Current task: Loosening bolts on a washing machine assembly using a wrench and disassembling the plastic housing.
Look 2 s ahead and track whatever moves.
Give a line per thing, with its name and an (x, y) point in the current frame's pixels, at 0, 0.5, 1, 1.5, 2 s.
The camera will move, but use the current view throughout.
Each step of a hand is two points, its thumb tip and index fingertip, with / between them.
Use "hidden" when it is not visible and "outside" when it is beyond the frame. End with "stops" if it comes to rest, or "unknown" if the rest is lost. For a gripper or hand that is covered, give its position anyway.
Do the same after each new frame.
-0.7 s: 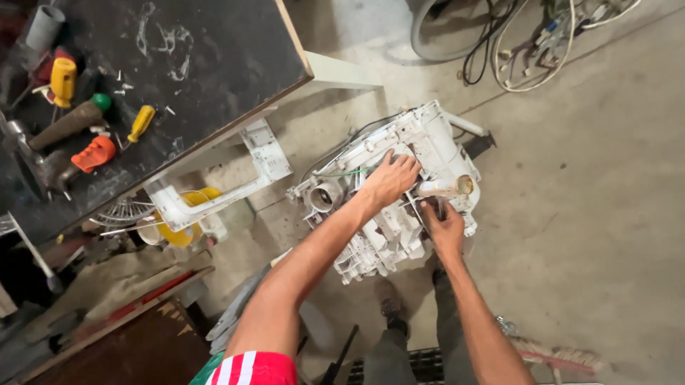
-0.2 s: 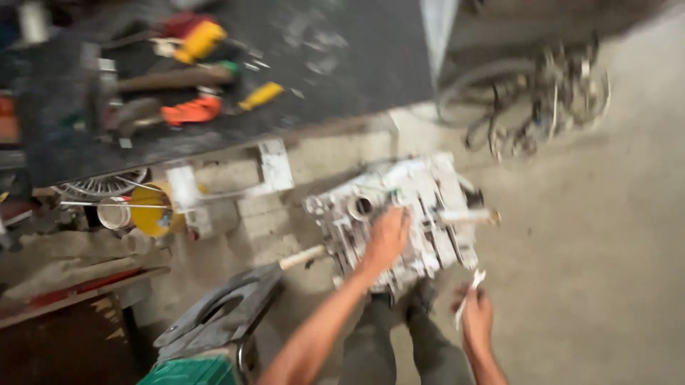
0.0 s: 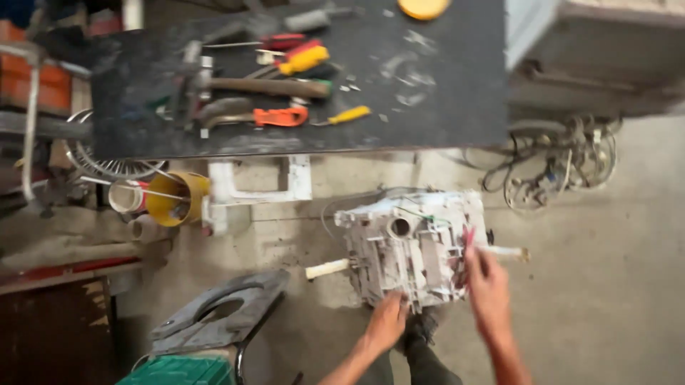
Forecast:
silver combination wrench: (469, 255) (371, 101) (373, 93) stops
hammer with wooden handle: (257, 87) (257, 87) (257, 87) (248, 80) (469, 218)
left hand: (406, 305)/(404, 294) (278, 337)/(280, 328) (268, 345)/(269, 338) (266, 357)/(268, 348) (273, 323)/(275, 313)
right hand: (469, 255)/(464, 248) (299, 124)/(290, 110) (180, 188)/(169, 178) (187, 91)/(196, 88) (383, 232)/(399, 209)

